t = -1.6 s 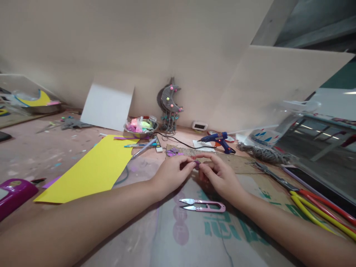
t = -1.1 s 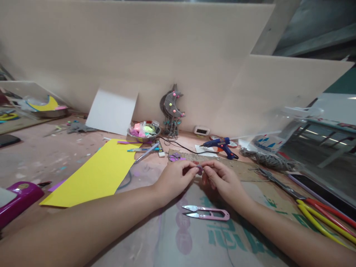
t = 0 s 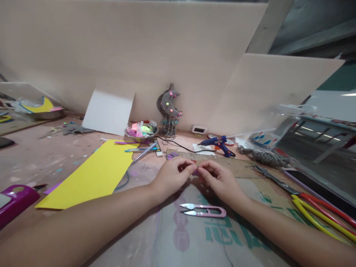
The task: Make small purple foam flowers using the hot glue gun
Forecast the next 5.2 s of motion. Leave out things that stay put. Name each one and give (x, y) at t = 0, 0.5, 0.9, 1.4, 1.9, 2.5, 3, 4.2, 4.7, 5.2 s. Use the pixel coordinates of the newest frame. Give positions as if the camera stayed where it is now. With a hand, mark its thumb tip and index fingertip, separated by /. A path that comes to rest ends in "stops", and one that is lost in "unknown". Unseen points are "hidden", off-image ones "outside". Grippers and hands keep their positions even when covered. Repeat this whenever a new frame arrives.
blue hot glue gun: (215, 142) (215, 142) (215, 142) (215, 142) (215, 142) (215, 142) (215, 142) (215, 142) (216, 142) (230, 135)
left hand: (195, 166)/(197, 170) (193, 164)/(194, 170) (193, 163)/(194, 164) (193, 168)/(193, 169) (197, 171)/(194, 172) (193, 165)/(193, 170) (196, 169)/(194, 172) (193, 167)/(192, 169) (194, 167)/(193, 170) (192, 168)/(189, 170)
right hand: (198, 168)/(198, 172) (197, 170)/(193, 173) (198, 169)/(195, 174) (201, 165)/(197, 165) (198, 166)/(197, 169) (199, 168)/(197, 172) (199, 167)/(197, 172) (250, 131)/(247, 145) (217, 150)/(218, 148) (223, 142)/(222, 145)

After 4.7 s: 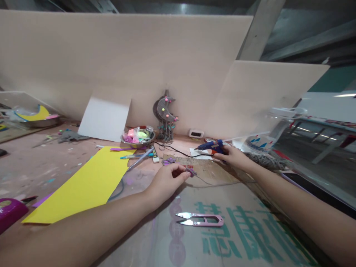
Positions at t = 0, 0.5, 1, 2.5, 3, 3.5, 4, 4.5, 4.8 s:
blue hot glue gun: (212, 146) (225, 140) (224, 166) (225, 183) stops
right hand: (213, 154)/(215, 152) (219, 146)/(218, 150) (213, 173)/(207, 171) (215, 190)/(217, 191) (214, 188)/(217, 190) (213, 188)/(217, 192) (215, 189)/(217, 191) stops

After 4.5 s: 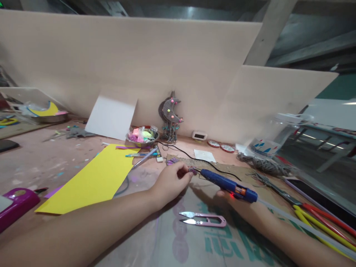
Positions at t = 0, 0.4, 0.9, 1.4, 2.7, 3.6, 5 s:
blue hot glue gun: (228, 185) (229, 185) (229, 184) hidden (219, 147) (216, 148) (216, 148)

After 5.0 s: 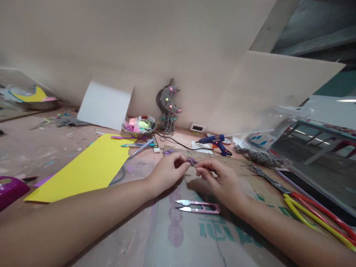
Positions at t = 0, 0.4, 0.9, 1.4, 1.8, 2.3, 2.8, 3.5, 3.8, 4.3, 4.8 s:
small purple foam flower with thread: (191, 161) (190, 159) (193, 162) (193, 162) (192, 165) (194, 167) (190, 160) (194, 167) stops
left hand: (190, 164)/(186, 168) (189, 161)/(186, 165) (191, 164)/(187, 168) (189, 159)/(191, 164) (189, 161)/(189, 168) (193, 164)/(191, 171) (187, 157)/(186, 163) (192, 164)/(191, 171) (193, 164)/(194, 168) stops
right hand: (200, 167)/(196, 169) (200, 163)/(199, 163) (197, 164)/(195, 164) (197, 164)/(196, 166) (201, 165)/(199, 168) (201, 163)/(201, 168) (198, 166)/(196, 158) (200, 163)/(200, 166) stops

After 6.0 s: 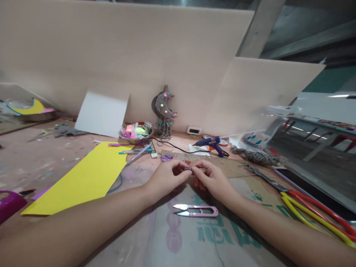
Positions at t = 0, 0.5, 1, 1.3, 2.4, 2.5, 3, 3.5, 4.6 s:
pink thread snips: (196, 211) (196, 211) (196, 211) (196, 211) (196, 211) (196, 211) (196, 211) (183, 206) (199, 183)
left hand: (191, 171)/(190, 173) (189, 170)/(190, 173) (189, 172)/(191, 174) (191, 172)/(192, 174) (188, 170)/(189, 175) (188, 170)/(189, 175) (186, 167)/(188, 170) stops
right hand: (192, 167)/(192, 171) (191, 167)/(192, 171) (191, 169)/(192, 170) (191, 169)/(192, 172) (192, 170)/(191, 174) (192, 170)/(191, 174) (200, 161)/(195, 156) (190, 216)/(178, 211) (202, 182)/(201, 185)

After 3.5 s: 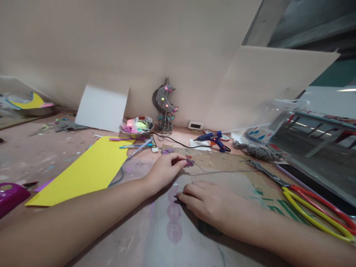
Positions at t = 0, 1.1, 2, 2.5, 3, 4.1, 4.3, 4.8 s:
pink thread snips: (184, 200) (200, 177) (199, 163) stops
right hand: (190, 209)/(179, 204) (203, 176)/(202, 179) (201, 169)/(196, 159) stops

